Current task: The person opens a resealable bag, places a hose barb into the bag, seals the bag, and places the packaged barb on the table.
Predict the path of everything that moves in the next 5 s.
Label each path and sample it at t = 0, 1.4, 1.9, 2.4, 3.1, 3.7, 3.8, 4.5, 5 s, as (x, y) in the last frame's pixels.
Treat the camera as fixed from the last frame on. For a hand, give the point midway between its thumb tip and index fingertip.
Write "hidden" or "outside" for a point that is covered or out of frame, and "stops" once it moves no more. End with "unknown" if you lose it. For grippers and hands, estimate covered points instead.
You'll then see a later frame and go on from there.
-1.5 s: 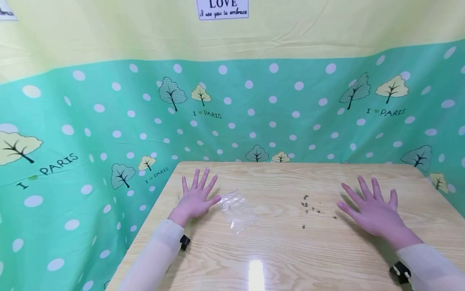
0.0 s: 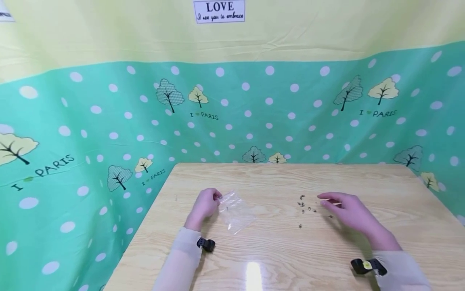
clear resealable plastic bag: (235, 212) (258, 233) (261, 225) (266, 220) (266, 225) stops
left hand: (217, 202) (259, 209) (262, 197) (268, 207) (268, 216) (270, 219) (270, 219) (271, 223) (270, 225)
right hand: (319, 200) (272, 220) (275, 219) (276, 216) (270, 221) (268, 223) (269, 223) (271, 228) (272, 229)

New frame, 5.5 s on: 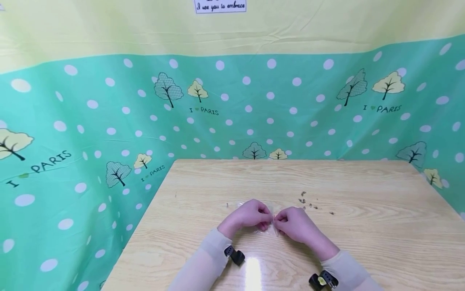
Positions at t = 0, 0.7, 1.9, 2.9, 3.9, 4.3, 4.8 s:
right hand: (272, 227) (274, 227) (274, 223) (272, 223) (273, 221) (269, 220) (266, 217)

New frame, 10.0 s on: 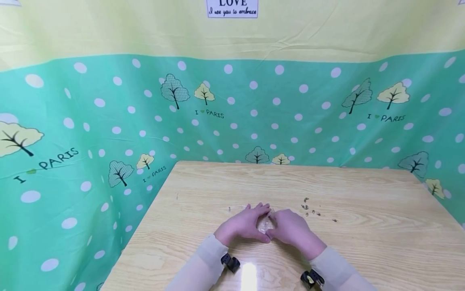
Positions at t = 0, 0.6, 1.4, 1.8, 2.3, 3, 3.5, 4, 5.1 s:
right hand: (266, 228) (266, 229) (299, 221) (327, 219) (336, 222) stops

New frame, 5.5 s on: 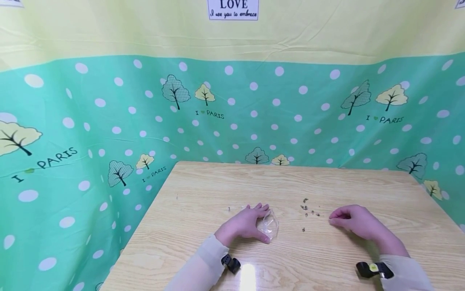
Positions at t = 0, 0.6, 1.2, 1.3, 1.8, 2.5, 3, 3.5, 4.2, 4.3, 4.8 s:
small metal hose barb: (330, 219) (314, 217) (295, 222) (292, 223) (280, 221) (273, 228) (268, 233) (268, 234) hidden hidden hidden
right hand: (330, 222) (314, 220) (293, 225) (291, 226) (279, 223) (272, 222) (278, 219) (295, 223) (303, 233) stops

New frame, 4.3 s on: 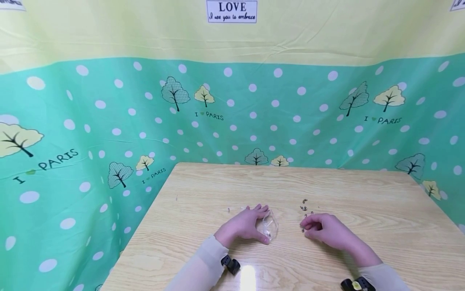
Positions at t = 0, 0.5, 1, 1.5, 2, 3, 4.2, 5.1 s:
small metal hose barb: (303, 230) (303, 230) (303, 231) (303, 231) (303, 232) (303, 232) (290, 227) (273, 222)
right hand: (302, 233) (301, 235) (302, 236) (302, 236) (302, 237) (302, 237) (288, 232) (272, 224)

